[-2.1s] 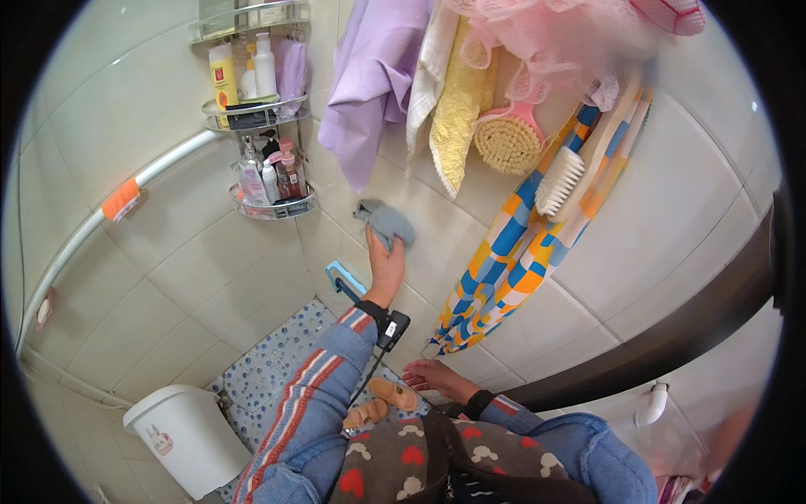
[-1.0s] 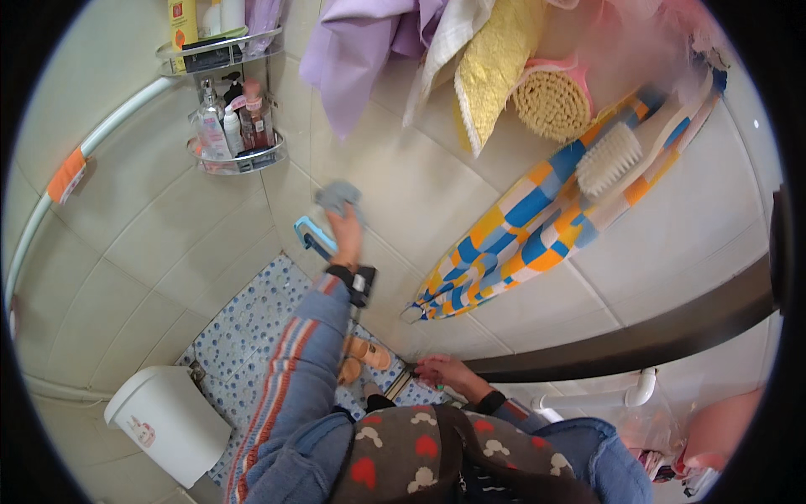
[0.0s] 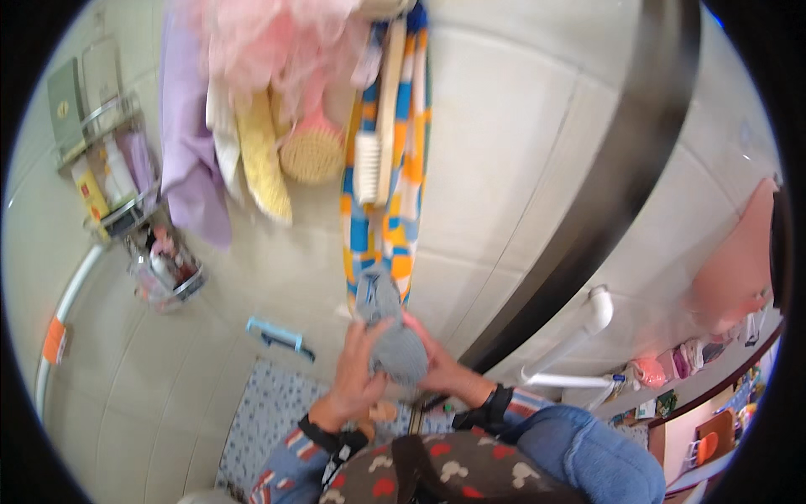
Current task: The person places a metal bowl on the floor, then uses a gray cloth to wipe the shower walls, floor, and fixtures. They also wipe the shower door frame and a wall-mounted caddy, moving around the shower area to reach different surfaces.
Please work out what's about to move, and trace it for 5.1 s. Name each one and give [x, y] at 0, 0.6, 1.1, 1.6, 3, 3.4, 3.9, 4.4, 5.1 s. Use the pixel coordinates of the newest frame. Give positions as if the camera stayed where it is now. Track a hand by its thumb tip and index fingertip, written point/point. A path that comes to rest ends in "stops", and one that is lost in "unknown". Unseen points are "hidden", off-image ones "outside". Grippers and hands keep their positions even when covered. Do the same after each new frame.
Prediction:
gray cleaning cloth: [393, 334] [504, 195] [460, 170] [470, 205] [330, 375] [325, 355] [329, 341] [236, 282] [266, 315]
colorful checkered back scrubber strap: [384, 214] [384, 214] [361, 227] [351, 269] [332, 301] [332, 301] [332, 301] [463, 207] [440, 260]
left hand: [383, 360]/[370, 310] [372, 310]/[333, 275] [348, 306]/[347, 302] [336, 322]/[336, 313] [313, 386]/[313, 373] [287, 365]/[277, 353] [295, 316]/[307, 311] [276, 280]/[253, 282] [285, 288]/[272, 291]
right hand: [394, 371]/[394, 309] [507, 225]/[531, 169] [479, 216]/[470, 189] [484, 236]/[477, 212] [337, 353]/[334, 368] [337, 324]/[342, 343] [342, 314]/[337, 299] [407, 319]/[399, 291] [406, 318]/[395, 292]

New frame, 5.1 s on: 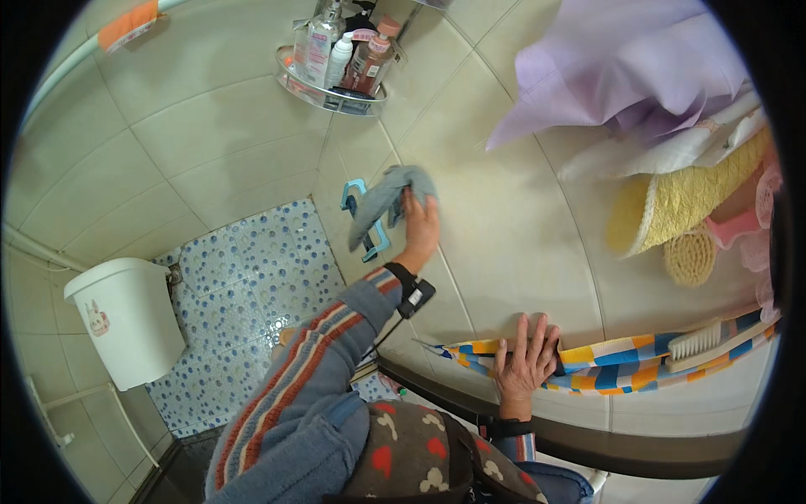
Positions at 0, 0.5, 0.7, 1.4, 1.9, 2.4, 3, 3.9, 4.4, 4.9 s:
gray cleaning cloth: [388, 197] [351, 169] [407, 177] [413, 259] [391, 268] [419, 330] [442, 374] [381, 317] [282, 359] [278, 256]
colorful checkered back scrubber strap: [611, 365] [618, 362] [611, 361] [606, 362] [601, 360] [599, 359] [608, 375] [607, 323] stops
left hand: [433, 198]/[413, 183] [391, 159]/[379, 151] [440, 196]/[421, 175] [441, 284]/[426, 265] [420, 289]/[413, 278] [422, 342]/[422, 325] [442, 365]/[448, 367] [381, 311]/[386, 303] [269, 361]/[279, 333] [177, 319]/[180, 299]
right hand: [507, 340]/[526, 316] [499, 345]/[517, 321] [499, 345]/[516, 321] [499, 346]/[512, 323] [496, 349]/[509, 328] [510, 362]/[519, 376] [512, 385]/[524, 392] [439, 384]/[445, 360] [285, 350]/[274, 319] [278, 242]/[295, 213]

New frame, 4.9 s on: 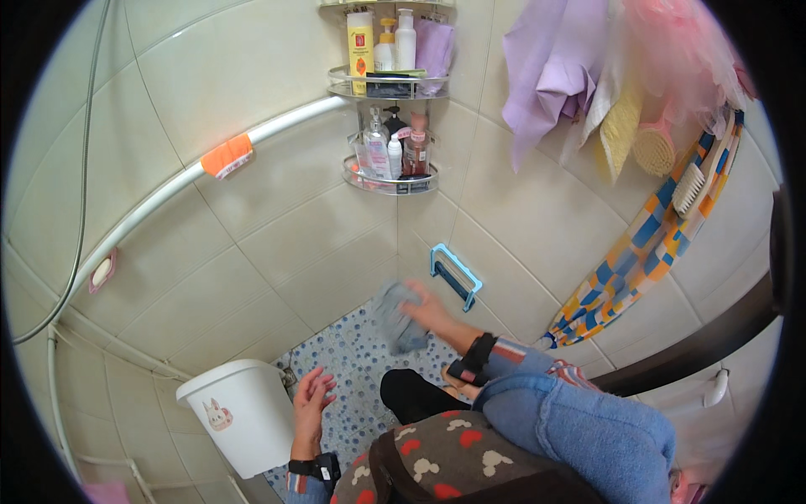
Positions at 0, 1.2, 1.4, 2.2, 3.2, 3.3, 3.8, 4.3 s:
gray cleaning cloth: [399, 318] [485, 102] [489, 19] [416, 18] outside outside outside [515, 17]
left hand: [321, 384]/[320, 370] [313, 344]/[321, 341] [302, 345]/[311, 341] [316, 336]/[323, 332] [318, 344]/[326, 343] [317, 336]/[324, 335] [326, 317]/[333, 316] [291, 334]/[298, 333]
right hand: [397, 305]/[403, 281] [480, 116]/[466, 93] [489, 48]/[474, 20] [436, 38]/outside unknown

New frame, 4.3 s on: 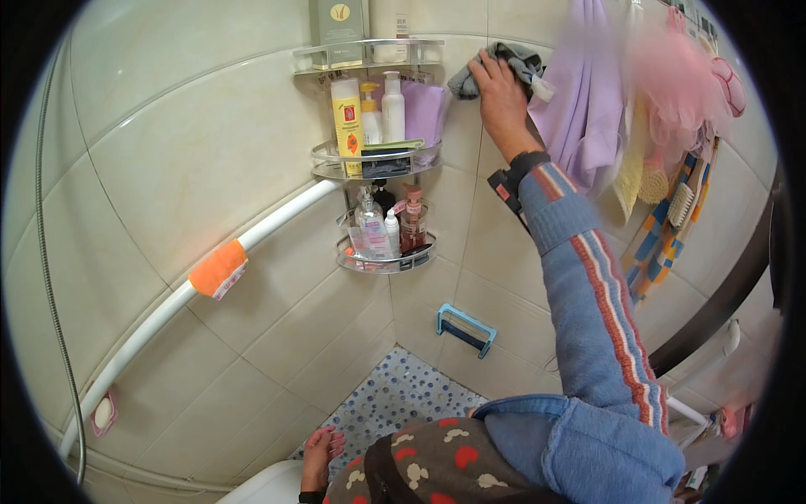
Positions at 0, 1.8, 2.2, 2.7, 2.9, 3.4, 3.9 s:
gray cleaning cloth: [499, 69] outside [123, 14] [198, 130] [209, 191] [125, 144] [273, 124]
right hand: [488, 83]/[472, 61] outside [152, 0]/outside [214, 132]/[189, 94] [220, 209]/[178, 193] [141, 155]/[115, 123] [278, 115]/[297, 73]

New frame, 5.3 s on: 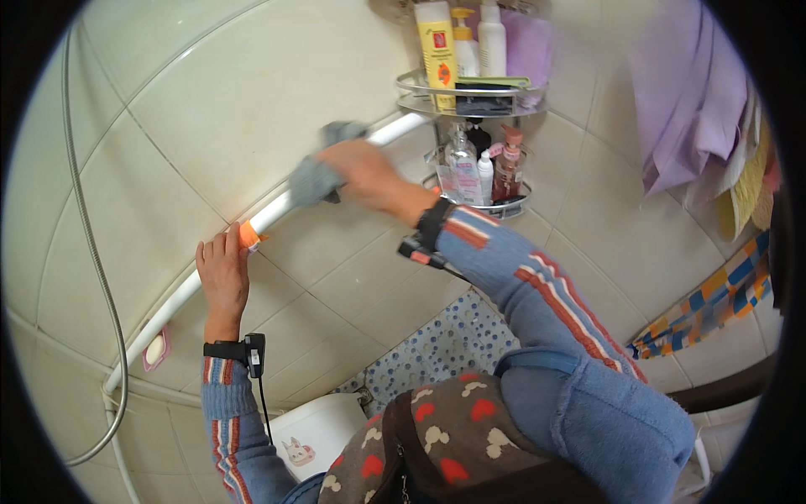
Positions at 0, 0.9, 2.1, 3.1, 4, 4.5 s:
gray cleaning cloth: [320, 170] [400, 118] [462, 292] [442, 354] [429, 341] [434, 341]
orange bath mitt: [248, 236] [268, 226] [247, 227] stops
left hand: [242, 249]/[233, 223] [270, 234]/[257, 202] [308, 320]/[299, 297] [445, 454]/[435, 446] [439, 442]/[428, 439] [436, 441]/[427, 437]
right hand: [347, 178]/[320, 156] [400, 127]/[398, 122] [477, 281]/[459, 262] [445, 348]/[440, 344] [428, 334]/[428, 331] [442, 336]/[434, 328]

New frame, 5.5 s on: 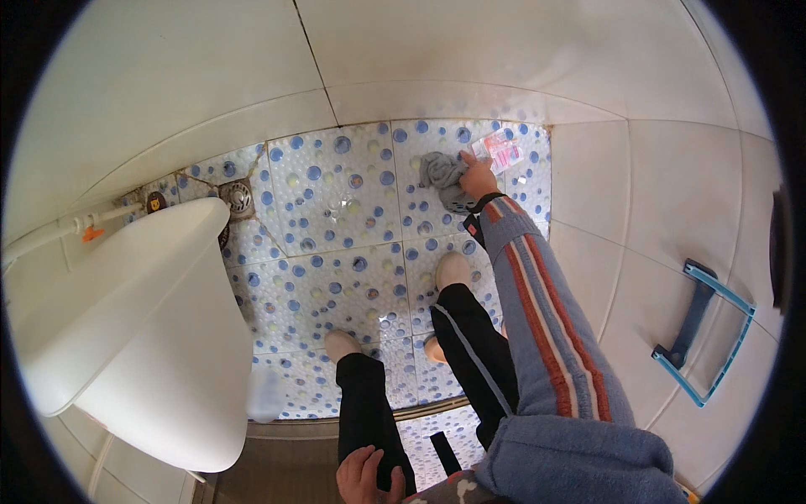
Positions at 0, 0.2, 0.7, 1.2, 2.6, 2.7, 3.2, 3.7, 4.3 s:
gray cleaning cloth: [445, 179] [446, 180] [465, 289] outside hidden hidden hidden hidden hidden
small pink plastic packet: [497, 152] [501, 151] [506, 247] hidden hidden hidden hidden hidden hidden
right hand: [465, 176]/[466, 151] [469, 177]/[475, 157] [481, 286]/[484, 246] unknown

